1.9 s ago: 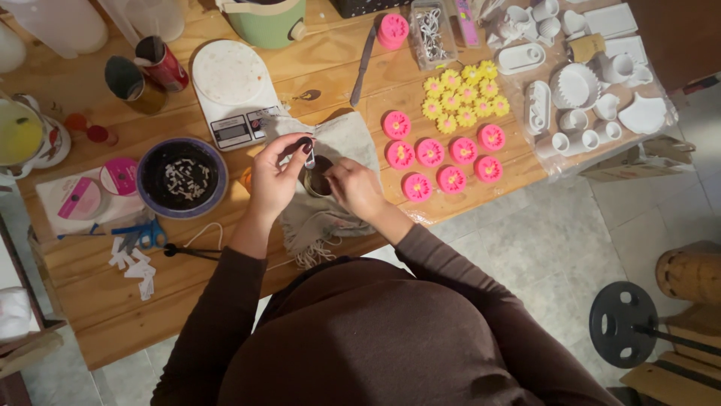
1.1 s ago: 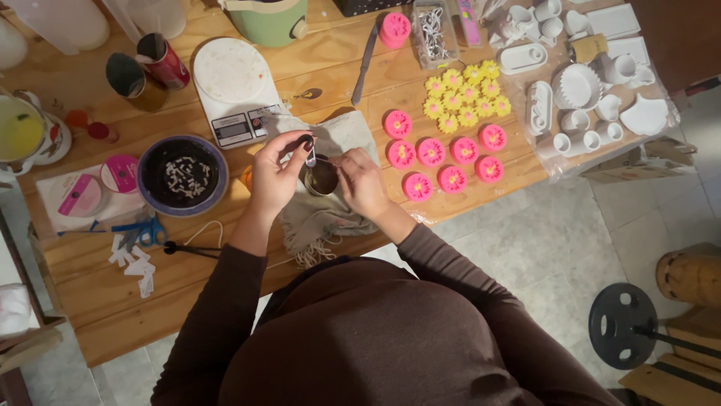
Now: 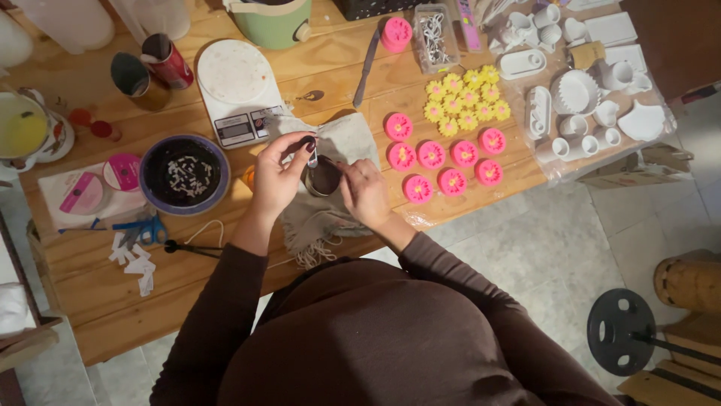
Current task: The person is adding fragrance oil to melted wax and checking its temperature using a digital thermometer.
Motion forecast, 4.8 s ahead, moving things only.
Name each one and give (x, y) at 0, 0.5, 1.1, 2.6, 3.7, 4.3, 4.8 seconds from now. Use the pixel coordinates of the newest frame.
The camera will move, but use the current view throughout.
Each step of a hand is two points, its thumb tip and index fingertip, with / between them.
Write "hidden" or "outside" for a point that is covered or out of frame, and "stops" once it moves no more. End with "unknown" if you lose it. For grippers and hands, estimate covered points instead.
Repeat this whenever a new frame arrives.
right hand: (343, 178)/(339, 164) (341, 171)/(337, 161) (341, 171)/(337, 162) (334, 180)/(329, 174) (339, 176)/(333, 166) (342, 174)/(337, 166) (343, 163)/(338, 155)

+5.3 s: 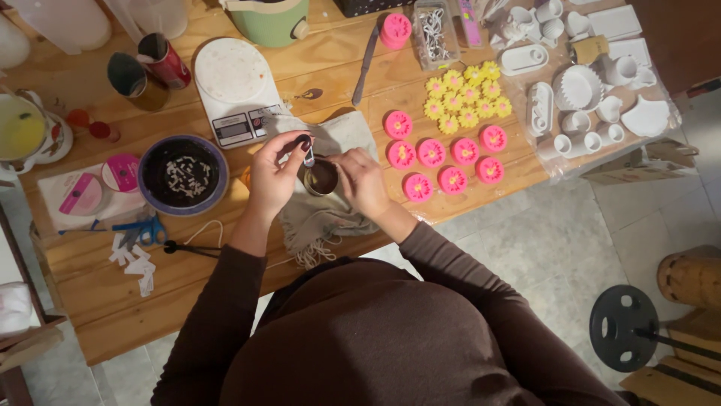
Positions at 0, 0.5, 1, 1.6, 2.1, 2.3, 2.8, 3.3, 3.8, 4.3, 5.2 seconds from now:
wooden stirring stick: (324, 158) (321, 169) (326, 167) (328, 161) (324, 164) (326, 160) (328, 169) (327, 171) (327, 173) (328, 162) (326, 162)

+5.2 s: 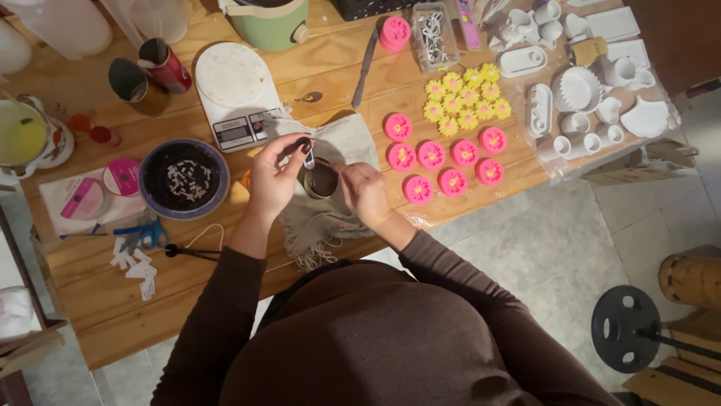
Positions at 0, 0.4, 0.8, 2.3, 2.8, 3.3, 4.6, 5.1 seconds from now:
digital probe thermometer: (309, 157) (307, 157) (308, 156) (308, 156) (307, 156) (308, 157) (305, 136) (303, 133)
left hand: (306, 147)/(307, 137) (305, 148)/(307, 137) (305, 148)/(306, 137) (305, 147)/(307, 136) (305, 146)/(307, 136) (306, 147)/(307, 135) (301, 122)/(303, 111) (296, 116)/(302, 106)
right hand: (343, 174)/(338, 166) (340, 179)/(335, 172) (337, 179)/(330, 170) (339, 179)/(333, 170) (338, 179)/(334, 171) (336, 174)/(332, 167) (334, 172)/(328, 166) (329, 170)/(324, 165)

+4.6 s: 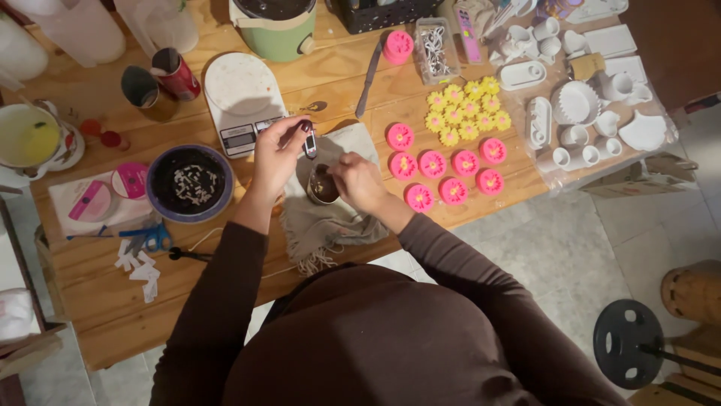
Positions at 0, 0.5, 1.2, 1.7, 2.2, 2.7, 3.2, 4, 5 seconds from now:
digital probe thermometer: (310, 141) (308, 139) (306, 156) stops
left hand: (306, 128)/(308, 117) (301, 122)/(307, 113) (301, 146)/(303, 136) stops

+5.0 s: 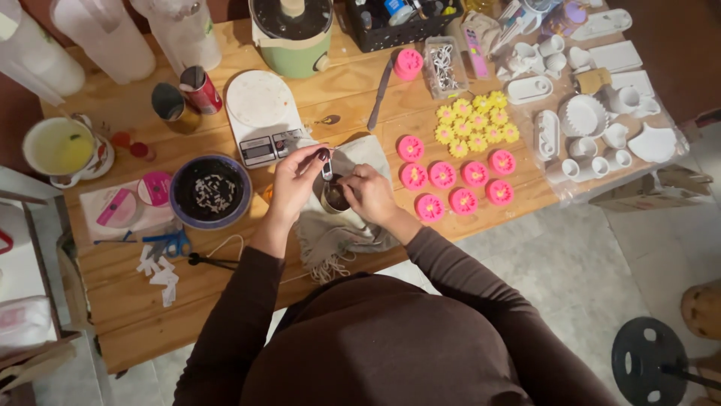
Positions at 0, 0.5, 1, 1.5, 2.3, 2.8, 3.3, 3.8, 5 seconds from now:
wooden stirring stick: (336, 185) (339, 185) (340, 185) (342, 181) (349, 194) (340, 187) stops
right hand: (346, 188)/(342, 183) (348, 192)/(344, 187) (349, 191)/(345, 186) (350, 189)/(347, 184) (353, 200)/(352, 194) (350, 191)/(344, 185) stops

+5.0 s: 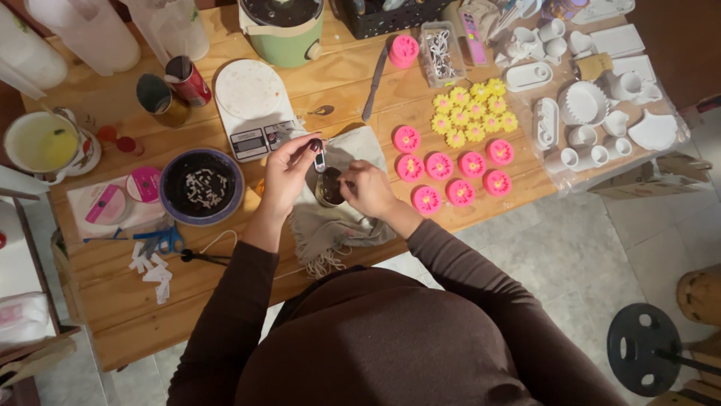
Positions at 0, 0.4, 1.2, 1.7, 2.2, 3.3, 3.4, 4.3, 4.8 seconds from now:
wooden stirring stick: (337, 180) (339, 189) (330, 175) (326, 168) (324, 166) (329, 168) (334, 172) (329, 162) (331, 167)
right hand: (344, 187)/(341, 181) (344, 192)/(343, 188) (339, 182)/(333, 176) (334, 177)/(328, 170) (332, 177)/(328, 170) (342, 170)/(343, 169) (338, 174)/(342, 172) (345, 173)/(345, 167) (344, 175)/(345, 169)

